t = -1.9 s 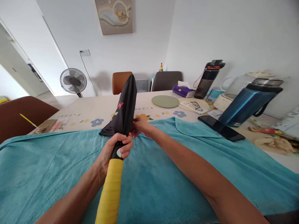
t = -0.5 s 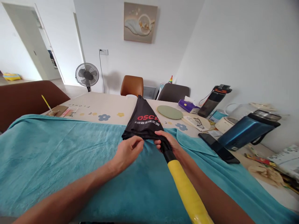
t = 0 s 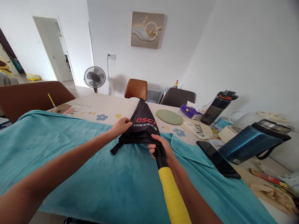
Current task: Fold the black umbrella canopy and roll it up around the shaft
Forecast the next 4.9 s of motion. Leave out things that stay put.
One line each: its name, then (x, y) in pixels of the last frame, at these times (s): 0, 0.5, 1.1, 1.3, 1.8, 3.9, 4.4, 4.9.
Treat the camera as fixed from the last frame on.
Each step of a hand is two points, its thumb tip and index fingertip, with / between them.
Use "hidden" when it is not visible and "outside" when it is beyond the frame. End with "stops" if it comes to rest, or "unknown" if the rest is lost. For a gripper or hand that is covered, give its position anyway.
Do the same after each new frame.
black umbrella with yellow handle: (147, 134) (146, 135) (144, 135) (144, 135) (143, 136) (138, 135) (142, 133) (143, 135)
left hand: (132, 124)/(132, 124) (139, 128)/(134, 128) (133, 113)/(135, 112) (133, 117)/(137, 120) (146, 136)/(141, 142) unknown
right hand: (151, 135)/(152, 140) (148, 137)/(149, 141) (145, 138)/(147, 141) (144, 140)/(146, 142) (142, 141)/(141, 143) (137, 138)/(135, 145) (143, 137)/(144, 145) (145, 143)/(146, 151)

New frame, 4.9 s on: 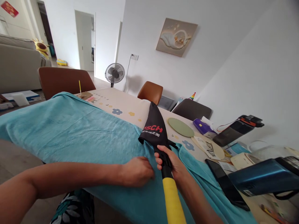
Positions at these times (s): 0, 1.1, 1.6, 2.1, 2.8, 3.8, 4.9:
black umbrella with yellow handle: (157, 138) (152, 142) (153, 145) (152, 144) (150, 133) (149, 133) (154, 137)
left hand: (149, 179)/(151, 184) (136, 139)/(134, 141) (133, 140)/(143, 139) (155, 151)/(160, 155) (153, 140)/(156, 140) (132, 123)/(133, 123) (168, 110)/(165, 111)
right hand: (157, 146)/(158, 153) (153, 150)/(154, 156) (150, 152)/(154, 156) (148, 155)/(150, 155) (148, 141)/(147, 142) (146, 142)/(148, 144) (145, 142)/(147, 145)

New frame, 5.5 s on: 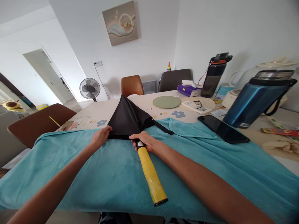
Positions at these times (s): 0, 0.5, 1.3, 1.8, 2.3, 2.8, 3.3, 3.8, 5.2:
black umbrella with yellow handle: (132, 128) (132, 128) (134, 125) (138, 122) (142, 123) (140, 127) (141, 127) (138, 125) (136, 127)
left hand: (110, 130)/(112, 130) (110, 135)/(113, 134) (126, 127)/(128, 130) unknown
right hand: (130, 138)/(133, 138) (131, 138)/(132, 138) (131, 131)/(133, 134) (131, 128)/(131, 130) (135, 133)/(136, 133) (132, 138)/(134, 138) (132, 137)/(134, 138) (132, 131)/(134, 136) (132, 136)/(134, 137)

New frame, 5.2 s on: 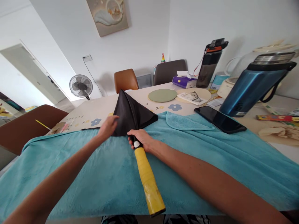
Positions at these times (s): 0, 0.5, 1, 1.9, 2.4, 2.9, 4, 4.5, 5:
black umbrella with yellow handle: (131, 124) (137, 118) (139, 119) (135, 123) (131, 122) (135, 123) (137, 123) (131, 124) (132, 124)
right hand: (127, 134)/(130, 135) (131, 123)/(132, 125) (133, 127)/(136, 129) (128, 130)/(127, 132) (132, 122)/(125, 131) (128, 133)/(131, 135) (127, 133)/(131, 135) (128, 131)/(132, 133) (129, 130)/(133, 132)

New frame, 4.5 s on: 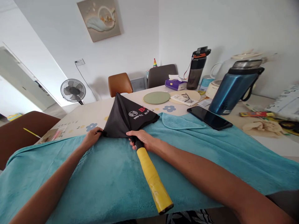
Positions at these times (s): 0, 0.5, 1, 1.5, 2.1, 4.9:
black umbrella with yellow handle: (129, 126) (130, 126) (130, 126) (130, 126) (130, 126) (135, 117)
left hand: (101, 133)/(104, 133) (101, 135)/(104, 135) (127, 138)/(129, 135) (121, 139)/(122, 141) (128, 135)/(130, 135) (132, 131)/(134, 130)
right hand: (127, 134)/(131, 135) (128, 133)/(132, 135) (127, 133)/(128, 135) (127, 132)/(128, 134) (129, 126)/(129, 133) (132, 123)/(133, 127)

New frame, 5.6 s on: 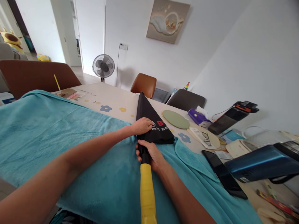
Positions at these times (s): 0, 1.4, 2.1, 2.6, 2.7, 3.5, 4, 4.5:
left hand: (151, 125)/(154, 127) (143, 107)/(146, 106) (124, 107)/(124, 108) (154, 146)/(162, 144) (154, 146)/(160, 146) (154, 146)/(158, 145) (154, 146)/(158, 145) (165, 129)/(169, 128)

